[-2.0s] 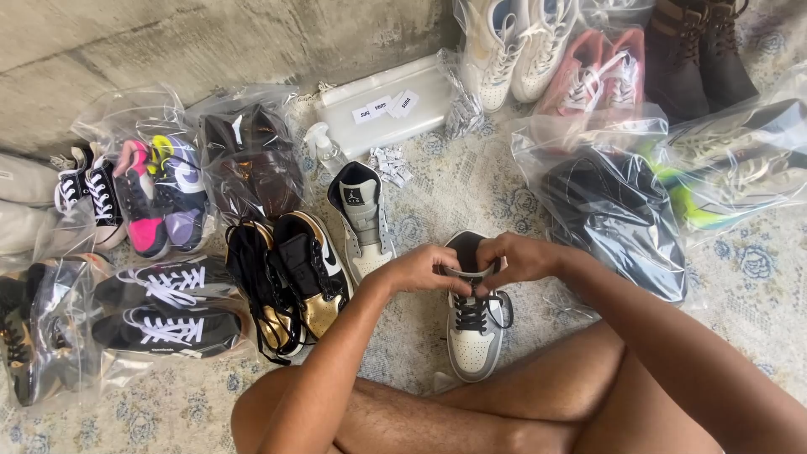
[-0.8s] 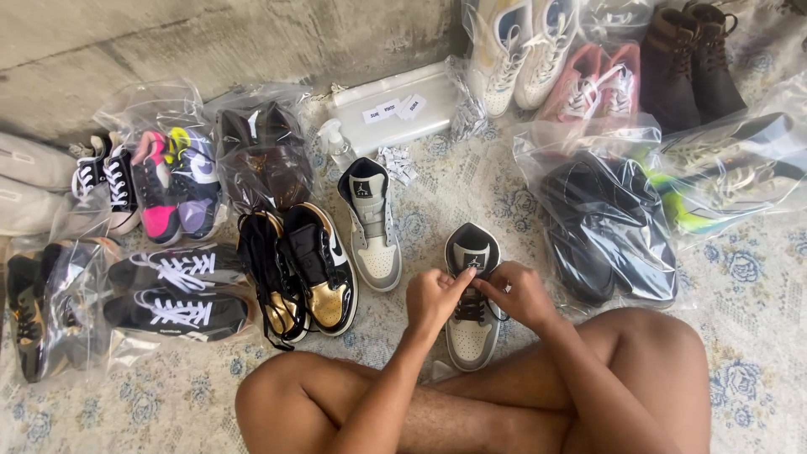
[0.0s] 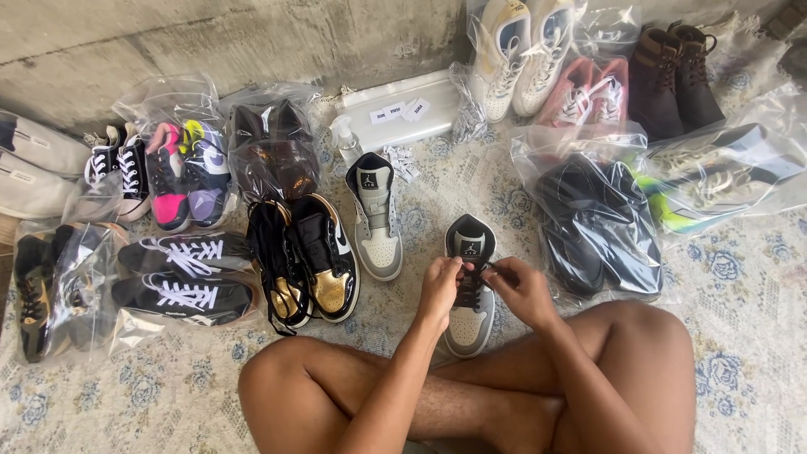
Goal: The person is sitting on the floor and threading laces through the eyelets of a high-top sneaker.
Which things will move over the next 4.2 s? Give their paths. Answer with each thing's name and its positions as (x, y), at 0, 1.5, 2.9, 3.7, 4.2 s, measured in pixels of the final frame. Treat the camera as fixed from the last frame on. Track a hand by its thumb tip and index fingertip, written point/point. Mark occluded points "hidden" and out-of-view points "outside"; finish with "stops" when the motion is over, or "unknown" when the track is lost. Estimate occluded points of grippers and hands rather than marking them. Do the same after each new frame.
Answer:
grey and white high-top sneaker: (469, 288) (485, 263) (470, 243) (457, 223) (454, 225)
black shoelace: (469, 288) (486, 287) (469, 251) (457, 229) (453, 261)
left hand: (458, 260)/(463, 263) (466, 264)/(484, 269) (463, 226)/(460, 231) (449, 254)/(439, 252) (454, 254)/(457, 258)
right hand: (491, 278)/(491, 269) (486, 337)/(484, 358) (464, 229)/(479, 235) (468, 257)/(486, 250) (452, 328)/(457, 332)

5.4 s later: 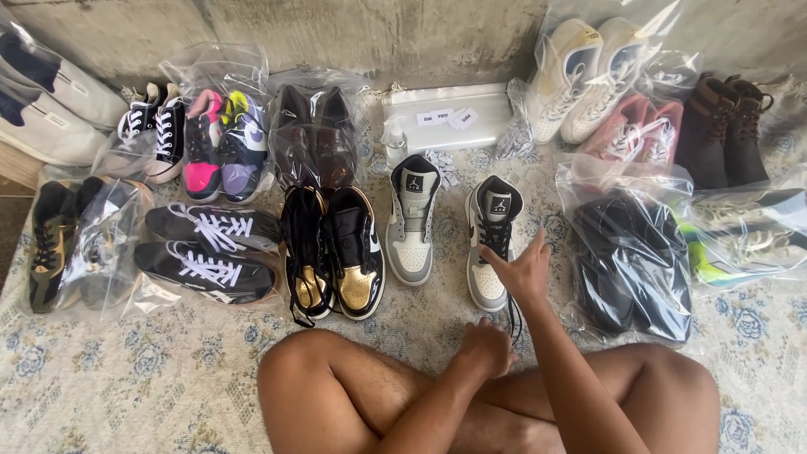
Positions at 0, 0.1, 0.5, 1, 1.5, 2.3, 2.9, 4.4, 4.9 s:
grey and white high-top sneaker: (492, 243) (492, 243) (496, 240) (514, 240) (518, 249) (519, 262) (512, 249) (519, 211) (493, 235)
black shoelace: (504, 271) (506, 278) (496, 238) (535, 244) hidden hidden hidden (561, 234) (524, 249)
left hand: (514, 357)/(500, 349) (516, 356)/(500, 350) (485, 281)/(477, 249) (531, 287)/(514, 241) (575, 262)/(555, 206) (537, 271)/(529, 216) (576, 338)/(557, 270) (497, 300)/(544, 317) (508, 325)/(519, 337)
right hand: (477, 247)/(540, 229) (474, 240)/(542, 216) (477, 245)/(533, 207) (510, 235)/(548, 207) (538, 253)/(557, 224) (533, 247)/(529, 216) (530, 259)/(534, 219) (496, 225)/(513, 175) (469, 245)/(470, 210)

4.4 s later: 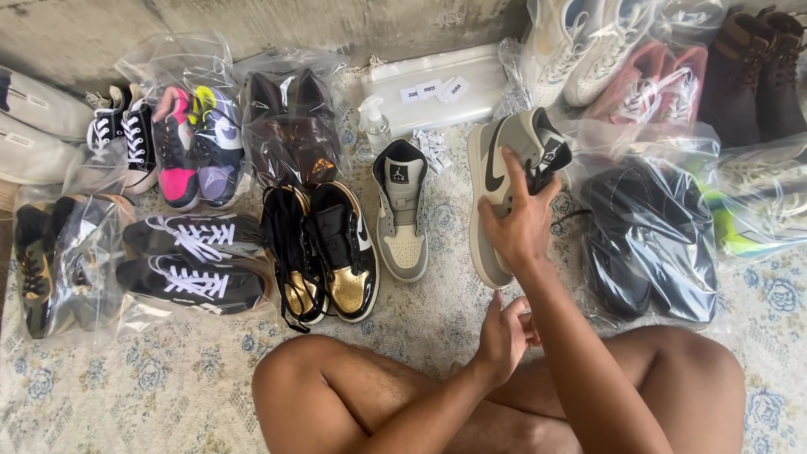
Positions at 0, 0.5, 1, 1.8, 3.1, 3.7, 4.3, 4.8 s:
grey and white high-top sneaker: (511, 195) (487, 218) (482, 227) stops
black shoelace: (564, 212) (526, 227) (491, 232) (477, 233) (490, 234) (502, 248) (475, 246) (486, 239)
left hand: (494, 289)/(547, 304) (510, 310)/(521, 324) (532, 328)/(527, 328) (475, 233)/(485, 234) (468, 244)/(479, 250) (503, 320)/(494, 327) (492, 346)/(489, 359) (485, 274)/(481, 273)
right hand: (490, 206)/(505, 149) (465, 225)/(463, 188) (487, 244)/(506, 231) (484, 308)/(477, 290) (521, 256)/(505, 264) (561, 308)/(559, 336) (523, 288)/(506, 292) (514, 250)/(515, 234)

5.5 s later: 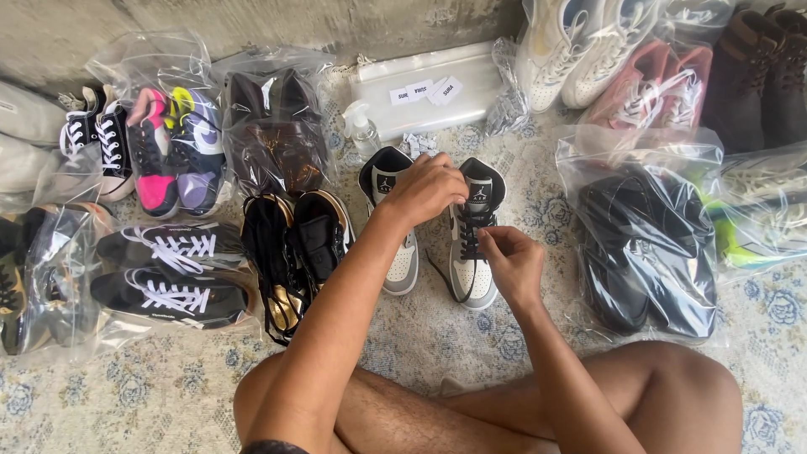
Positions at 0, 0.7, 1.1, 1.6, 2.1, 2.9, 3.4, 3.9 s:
black shoelace: (470, 240) (460, 247) (457, 252) (454, 251) (462, 246) (471, 241) (473, 269) (483, 239)
left hand: (467, 197)/(465, 200) (474, 198)/(472, 196) (475, 200)/(472, 197) (469, 201)/(472, 202) (456, 189)/(471, 199) (500, 196)/(493, 187) (567, 173)/(567, 170) (549, 177)/(544, 163)
right hand: (480, 234)/(480, 233) (473, 215)/(470, 217) (467, 214)/(466, 218) (457, 209)/(456, 217) (463, 206)/(464, 217) (468, 204)/(459, 216) (469, 214)/(474, 220) (490, 194)/(489, 188)

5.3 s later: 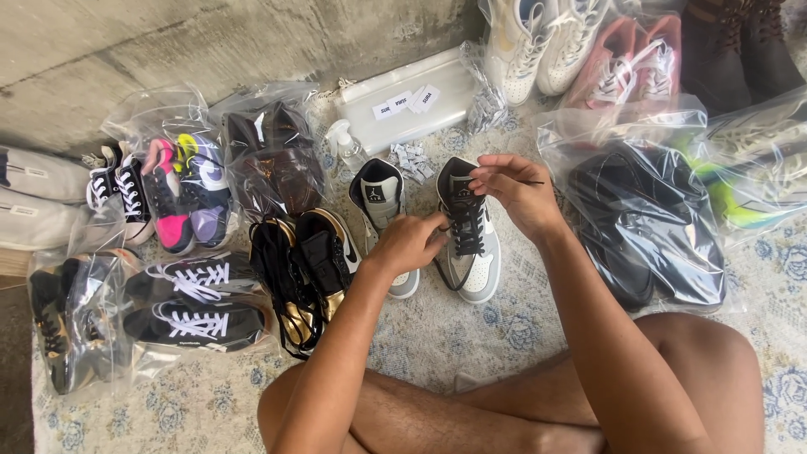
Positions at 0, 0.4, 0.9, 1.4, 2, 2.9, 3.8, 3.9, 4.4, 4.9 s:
left hand: (441, 235)/(444, 227) (446, 189)/(444, 188) (440, 189)/(436, 187) (437, 190)/(435, 189) (431, 196)/(435, 195) (430, 204)/(442, 189) (442, 211)/(443, 193) (444, 212)/(442, 196) (444, 188)/(443, 191) (444, 190)/(444, 178)
right hand: (484, 178)/(481, 159) (499, 179)/(514, 146) (456, 239)/(472, 244) (451, 271)/(460, 274) (469, 188)/(458, 167) (471, 183)/(481, 177) (503, 168)/(518, 170) (495, 166)/(503, 155) (469, 204)/(467, 200) (468, 203)/(469, 205)

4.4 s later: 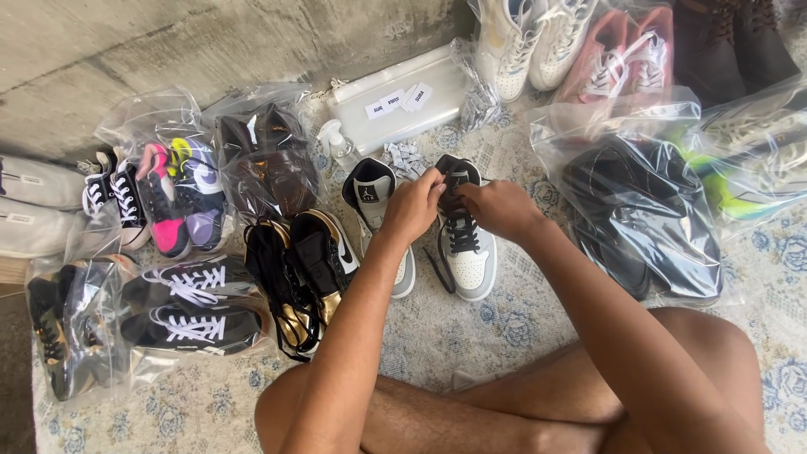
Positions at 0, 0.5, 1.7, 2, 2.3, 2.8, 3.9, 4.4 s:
left hand: (441, 186)/(441, 189) (441, 189)/(441, 177) (437, 212)/(440, 212) (447, 229)/(451, 225) (457, 236)/(459, 235) (441, 213)/(435, 206) (436, 206)/(435, 202) (433, 201)/(427, 195)
right hand: (467, 202)/(465, 198) (466, 202)/(467, 204) (451, 217)/(453, 210) (452, 201)/(452, 202) (456, 210)/(457, 210) (474, 222)/(470, 213) (471, 223)/(474, 222) (471, 224)/(471, 226)

